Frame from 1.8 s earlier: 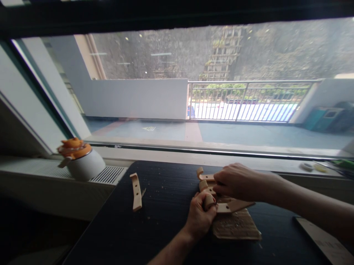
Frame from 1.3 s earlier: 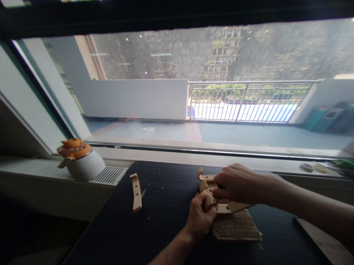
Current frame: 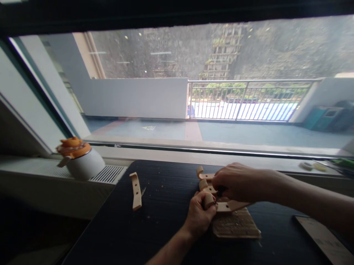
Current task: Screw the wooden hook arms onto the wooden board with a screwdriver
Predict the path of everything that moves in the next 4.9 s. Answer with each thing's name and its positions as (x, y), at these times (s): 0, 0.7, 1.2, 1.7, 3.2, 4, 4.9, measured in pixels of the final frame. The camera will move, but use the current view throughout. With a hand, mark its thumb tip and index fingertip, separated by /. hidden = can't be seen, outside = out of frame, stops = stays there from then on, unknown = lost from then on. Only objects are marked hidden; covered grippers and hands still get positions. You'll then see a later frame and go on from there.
right hand: (227, 193)/(227, 197) (220, 193)/(226, 197) (218, 192)/(224, 195) (220, 193)/(226, 197) (221, 191)/(227, 196) (228, 194)/(225, 197) (219, 192)/(220, 191)

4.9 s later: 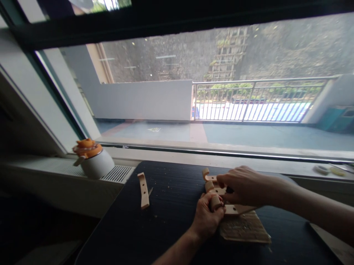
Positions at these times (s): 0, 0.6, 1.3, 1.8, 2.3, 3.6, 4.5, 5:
wooden board with hook arms: (235, 210) (238, 210) (229, 206) (229, 208) (233, 210) (228, 228) (232, 240) (232, 239)
small dark-handled screwdriver: (228, 191) (232, 184) (230, 185) (231, 186) (231, 190) (250, 194) (241, 194) (245, 204)
left hand: (224, 209)/(223, 203) (226, 212)/(222, 197) (224, 214)/(217, 209) (223, 213)/(221, 209) (225, 217)/(222, 197) (207, 227)/(202, 208) (223, 213)/(229, 209) (229, 213)/(231, 212)
right hand: (226, 193)/(227, 192) (228, 183)/(228, 185) (224, 186)/(225, 189) (224, 186)/(223, 188) (226, 188)/(227, 193) (245, 193)/(246, 200) (242, 198)/(244, 204) (247, 207)/(244, 212)

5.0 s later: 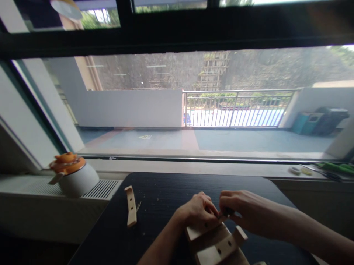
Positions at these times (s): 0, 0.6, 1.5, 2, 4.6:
small dark-handled screwdriver: (228, 211) (221, 208) (221, 205) (219, 204) (217, 205)
right hand: (230, 214)/(228, 220) (225, 208)/(219, 209) (225, 205)/(224, 208) (222, 205)/(220, 208) (220, 200)/(222, 206)

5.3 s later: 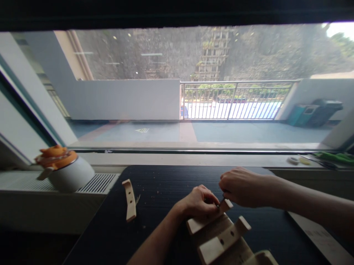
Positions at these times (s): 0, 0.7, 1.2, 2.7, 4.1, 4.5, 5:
right hand: (228, 192)/(232, 199) (228, 201)/(231, 204) (229, 199)/(231, 205) (229, 200)/(228, 204) (235, 194)/(238, 203) (232, 201)/(233, 208) (239, 196)/(235, 201)

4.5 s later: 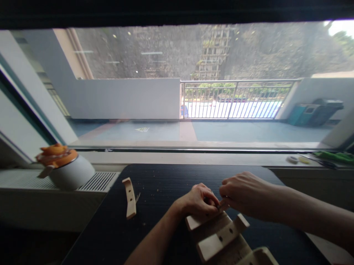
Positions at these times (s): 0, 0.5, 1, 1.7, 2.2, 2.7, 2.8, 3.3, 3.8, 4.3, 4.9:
left hand: (216, 213)/(218, 208) (210, 205)/(220, 206) (212, 206)/(220, 208) (210, 205)/(220, 206) (211, 204)/(220, 205) (210, 204)/(220, 207) (210, 204)/(220, 207) (211, 203)/(220, 208) (218, 212)/(217, 212) stops
right hand: (231, 198)/(232, 206) (238, 194)/(233, 199) (237, 198)/(235, 207) (235, 198)/(233, 207) (235, 196)/(234, 204) (238, 198)/(236, 205) (238, 198)/(236, 205) (237, 199)/(234, 205) (233, 203)/(228, 205) (232, 195)/(229, 203) (236, 196)/(231, 201)

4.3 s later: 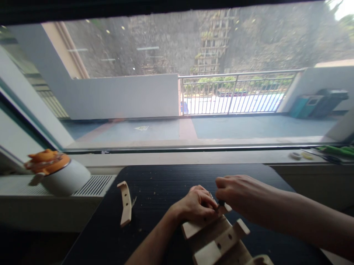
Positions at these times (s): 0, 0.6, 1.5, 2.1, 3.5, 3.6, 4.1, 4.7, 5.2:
right hand: (230, 201)/(227, 210) (234, 203)/(229, 208) (233, 200)/(233, 209) (234, 197)/(231, 206) (233, 192)/(228, 202) (232, 193)/(227, 202) (230, 195)/(229, 203) (231, 192)/(230, 200) (233, 196)/(229, 205)

